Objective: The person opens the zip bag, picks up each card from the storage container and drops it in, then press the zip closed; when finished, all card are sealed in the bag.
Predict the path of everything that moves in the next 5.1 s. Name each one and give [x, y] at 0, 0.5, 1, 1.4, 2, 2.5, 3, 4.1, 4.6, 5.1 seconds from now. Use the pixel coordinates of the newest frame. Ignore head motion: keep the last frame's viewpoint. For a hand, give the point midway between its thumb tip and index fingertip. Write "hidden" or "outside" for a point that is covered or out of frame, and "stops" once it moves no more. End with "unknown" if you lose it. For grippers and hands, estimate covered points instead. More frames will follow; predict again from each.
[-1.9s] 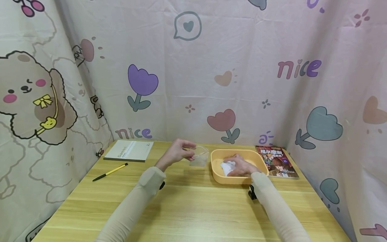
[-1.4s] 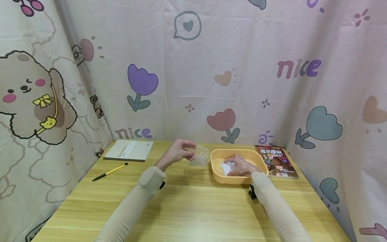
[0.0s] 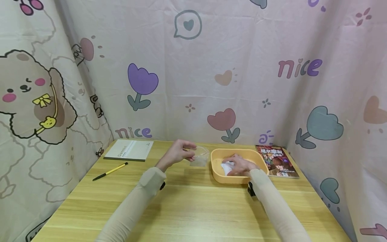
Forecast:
white paper card: [229, 167] [229, 167] [229, 167] [230, 167] [230, 166] [229, 166] [232, 166] [225, 151] [220, 143] [216, 137]
right hand: [222, 171] [223, 172] [224, 171] [227, 168] [228, 168] [228, 168] [229, 162] [226, 146] [224, 138] [221, 134]

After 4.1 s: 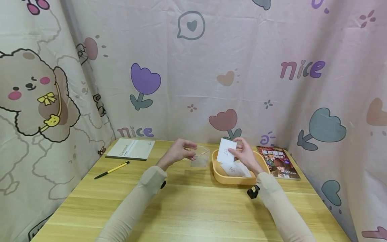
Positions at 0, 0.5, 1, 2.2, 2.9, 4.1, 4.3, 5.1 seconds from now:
white paper card: [227, 151] [222, 144] [218, 137] [205, 144] [204, 147] [200, 161] [199, 161] hidden
right hand: [228, 147] [225, 139] [222, 134] [209, 140] [207, 141] [206, 150] [209, 150] [224, 161]

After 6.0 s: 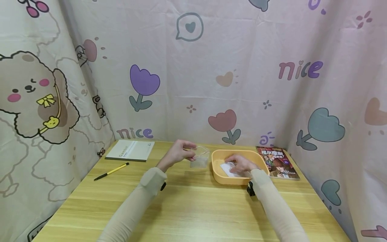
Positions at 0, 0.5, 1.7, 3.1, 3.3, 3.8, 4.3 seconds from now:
white paper card: [230, 169] [230, 169] [231, 169] [234, 167] [234, 167] [230, 158] [226, 150]
right hand: [224, 168] [225, 168] [228, 168] [231, 164] [231, 161] [229, 152] [227, 145]

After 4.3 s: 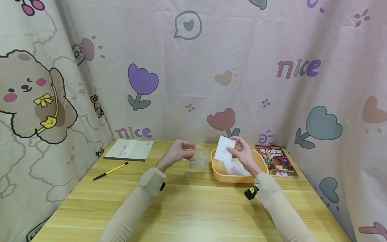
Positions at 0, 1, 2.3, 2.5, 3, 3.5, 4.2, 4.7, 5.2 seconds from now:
white paper card: [225, 149] [210, 136] [202, 146] [201, 149] [197, 156] [198, 159] hidden hidden hidden
right hand: [226, 144] [215, 134] [204, 141] [202, 144] [201, 150] [207, 149] [219, 156] [224, 165] [225, 168]

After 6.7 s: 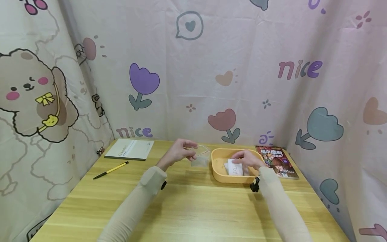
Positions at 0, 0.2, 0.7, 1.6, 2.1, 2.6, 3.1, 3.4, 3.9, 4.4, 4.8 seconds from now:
white paper card: [235, 167] [234, 167] [228, 161] [221, 147] [220, 141] [213, 136] [207, 137] [207, 140] [203, 145] [202, 150] [201, 156]
right hand: [229, 162] [229, 161] [227, 152] [225, 141] [225, 134] [219, 132] [212, 132] [211, 133] [205, 139] [202, 142] [200, 149]

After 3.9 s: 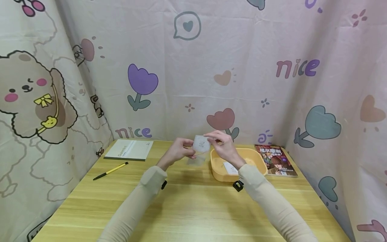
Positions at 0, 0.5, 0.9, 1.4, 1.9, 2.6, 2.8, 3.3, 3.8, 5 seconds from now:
white paper card: [201, 145] [201, 149] [200, 155] [199, 160] hidden hidden hidden hidden hidden hidden
right hand: [203, 138] [201, 141] [199, 148] [201, 151] [208, 149] [222, 157] [227, 159] [230, 162] [230, 165] [229, 158]

